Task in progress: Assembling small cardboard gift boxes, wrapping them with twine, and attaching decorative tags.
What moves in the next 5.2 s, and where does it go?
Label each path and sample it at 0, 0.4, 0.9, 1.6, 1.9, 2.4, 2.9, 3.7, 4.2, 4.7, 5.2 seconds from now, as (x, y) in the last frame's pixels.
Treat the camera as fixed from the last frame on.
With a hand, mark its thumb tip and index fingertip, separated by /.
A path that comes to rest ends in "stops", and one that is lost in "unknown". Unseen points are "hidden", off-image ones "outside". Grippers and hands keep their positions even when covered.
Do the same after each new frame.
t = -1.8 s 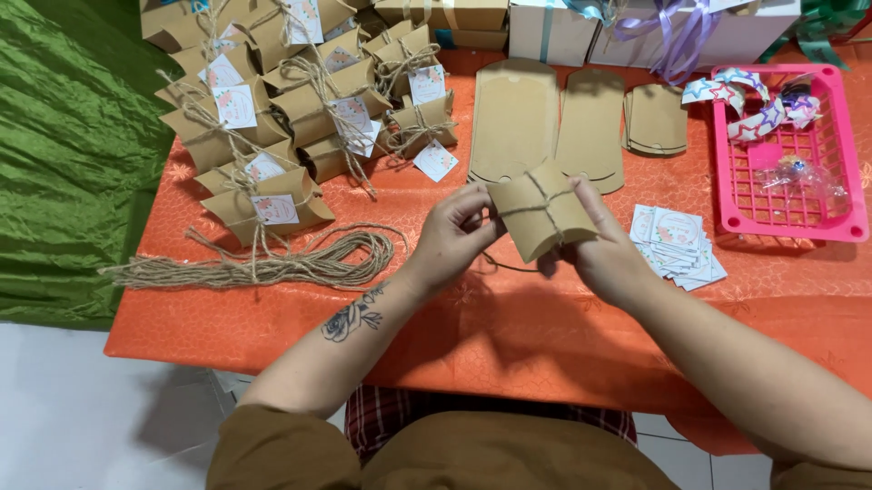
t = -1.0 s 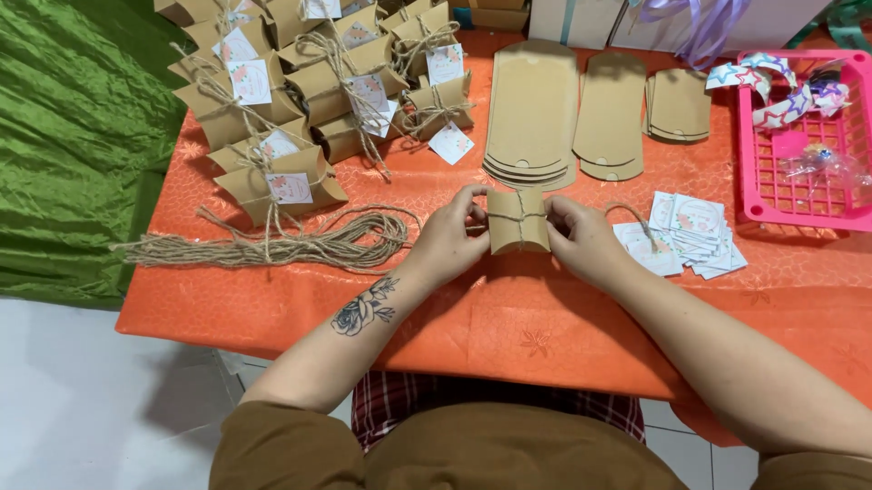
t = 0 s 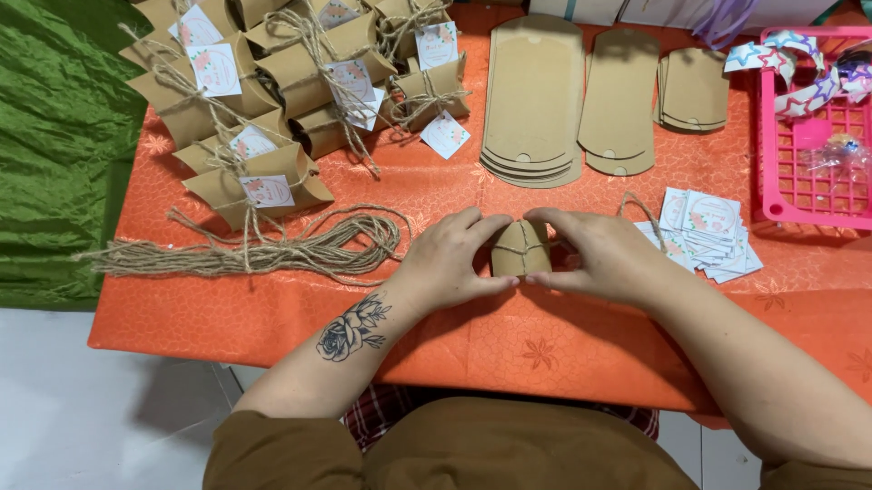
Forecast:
length of jute twine: (523, 249) (526, 248) (516, 239) (536, 234) (545, 209) (532, 212) (534, 215) (537, 211) (540, 219) (543, 221) (546, 224)
white floral gift tag: (711, 218) (711, 218) (711, 218) (711, 218) (711, 218) (710, 212) (655, 165) (591, 182) (583, 192) (573, 205) (564, 208)
left hand: (512, 282)/(508, 222) (513, 283)/(504, 228) (505, 271)/(493, 215) (529, 222)/(533, 178) (555, 197)/(562, 178) (535, 197)/(543, 188) (539, 207)/(543, 198) (542, 204)/(551, 187) (548, 211)/(553, 200) (550, 217)/(556, 207) (551, 223)/(554, 214)
right hand: (531, 284)/(526, 217) (616, 224)/(599, 209) (674, 166)/(663, 152) (551, 239)/(550, 240) (589, 228)/(580, 220) (718, 195)/(710, 189) (666, 168)/(669, 160) (601, 192)/(582, 186) (593, 203)/(574, 197) (565, 215)/(564, 201) (567, 214)/(567, 211)

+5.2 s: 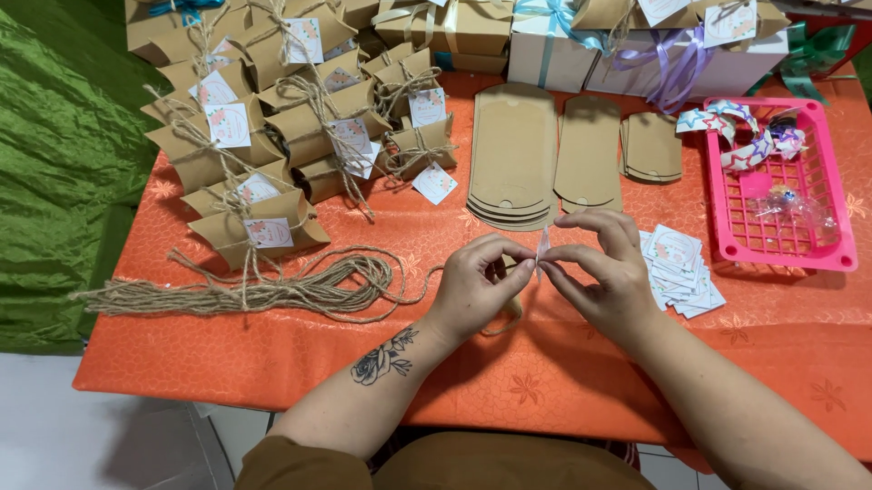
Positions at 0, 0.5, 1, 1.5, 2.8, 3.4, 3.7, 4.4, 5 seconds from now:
length of jute twine: (529, 265) (530, 266) (535, 266) (545, 267) (496, 279) (494, 281) (494, 279) (516, 270) (500, 269)
white floral gift tag: (542, 250) (540, 257) (558, 270) (548, 269) (542, 300) stops
left hand: (532, 264)/(535, 255) (534, 268)/(528, 267) (529, 272)/(521, 275) (528, 275)/(518, 278) (419, 305)/(407, 277) (424, 287)/(418, 278) (463, 261)/(466, 240) (515, 275)/(514, 269) (498, 266)/(495, 257)
right hand: (546, 255)/(545, 253) (545, 259)/(544, 262) (590, 226)/(591, 228) (642, 194)/(645, 192) (662, 183)/(663, 186) (656, 185)/(656, 191) (604, 206)/(604, 202) (528, 270)/(526, 256) (515, 272)/(504, 265)

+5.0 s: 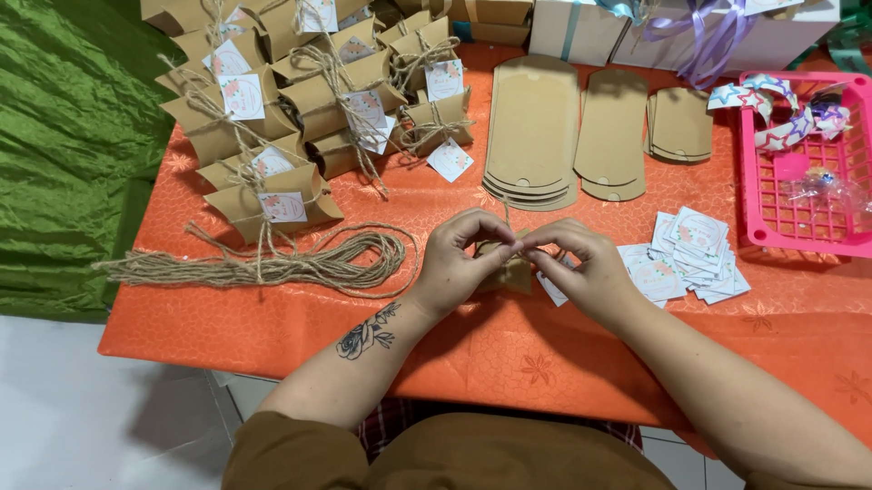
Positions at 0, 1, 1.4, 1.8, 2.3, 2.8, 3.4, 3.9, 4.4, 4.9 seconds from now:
length of jute twine: (516, 248) (509, 247) (506, 249) (509, 248) (508, 255) (506, 246) (503, 251) stops
white floral gift tag: (555, 282) (555, 282) (555, 282) (555, 282) (555, 282) (555, 282) (549, 261) (547, 256) (544, 264) (536, 247)
left hand: (514, 245)/(512, 235) (501, 225)/(503, 214) (492, 227)/(492, 213) (488, 228)/(491, 217) (496, 251)/(500, 237) (472, 210)/(473, 199) (408, 232)/(415, 234) (467, 252)/(472, 234) (475, 259)/(477, 242) (477, 259)/(475, 252)
right hand: (531, 251)/(520, 244) (532, 268)/(520, 237) (542, 260)/(530, 229) (542, 260)/(541, 239) (526, 274)/(522, 253) (560, 247)/(564, 260) (592, 251)/(594, 261) (560, 257)/(554, 237) (542, 256)/(540, 249) (540, 260)/(540, 251)

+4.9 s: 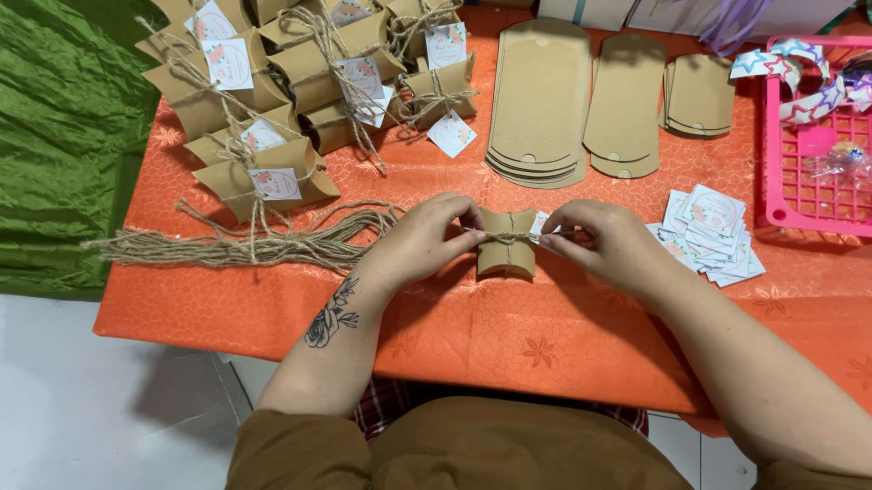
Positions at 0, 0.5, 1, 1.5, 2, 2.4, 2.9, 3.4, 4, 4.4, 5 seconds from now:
small kraft pillow box: (507, 244) (513, 242) (521, 245) (527, 242) (530, 242) (530, 245) (529, 247) (528, 261) stops
length of jute twine: (508, 237) (514, 237) (524, 240) (530, 239) (531, 235) (538, 236) (535, 233) (532, 231) (532, 223) (538, 224) (535, 230)
white floral gift tag: (542, 226) (544, 220) (561, 227) (563, 236) (561, 234) (563, 241) (563, 241) (555, 227) (547, 210) (546, 213) hidden
left hand: (480, 239)/(478, 231) (481, 240)/(477, 237) (502, 242)/(497, 232) (511, 241)/(497, 232) (504, 237)/(499, 220) (506, 236)/(529, 228) (512, 244)/(523, 235) (531, 235)/(554, 208) (535, 235)/(534, 217) (537, 232)/(536, 224) (536, 240)/(534, 234)
right hand: (546, 240)/(546, 230) (551, 240)/(549, 230) (556, 243)/(543, 202) (565, 248)/(552, 211) (569, 239)/(549, 205) (573, 235)/(592, 243) (554, 213)/(541, 224) (534, 242)/(531, 238) (544, 220)/(538, 229) (543, 219)/(539, 234) (547, 219)/(542, 220)

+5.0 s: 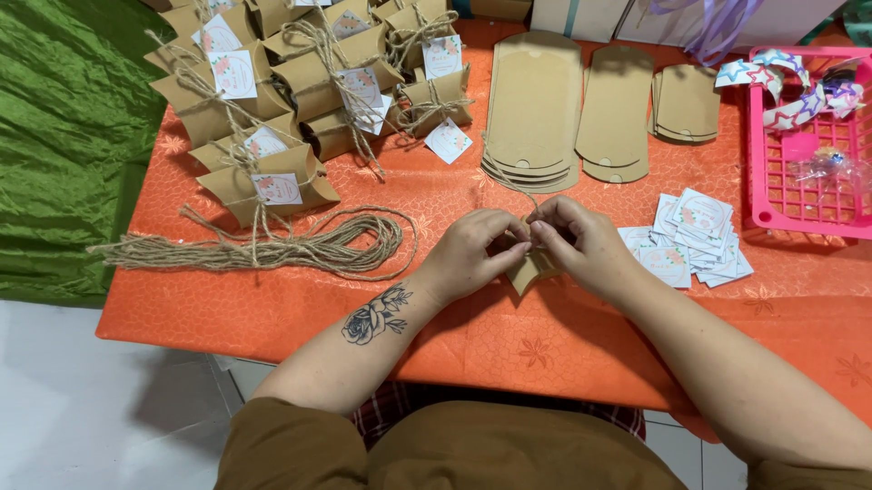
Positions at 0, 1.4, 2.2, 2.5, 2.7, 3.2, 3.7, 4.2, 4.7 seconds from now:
small kraft pillow box: (527, 263) (521, 261) (520, 257) (521, 261) (520, 262) (516, 252) (509, 252) stops
length of jute twine: (529, 234) (525, 232) (523, 245) (524, 252) (522, 256) (516, 244) (509, 245) stops
white floral gift tag: hidden (540, 234) (540, 213) (533, 220) (536, 222) (538, 225) (541, 228) (541, 236) (540, 239)
left hand: (530, 244)/(527, 238) (525, 240)/(518, 234) (518, 251)/(520, 245) (511, 255)/(511, 249) (506, 256)/(504, 250) (496, 234)/(493, 228) (490, 225)/(488, 222) (490, 222)/(486, 218) (491, 220)/(491, 209)
right hand: (540, 223)/(535, 225) (533, 253)/(533, 229) (531, 247)/(537, 248) (537, 258)/(546, 258) (540, 263)/(553, 264) (554, 263)/(555, 259) (536, 270)/(550, 279) (518, 283)/(536, 295) (500, 299)/(522, 292)

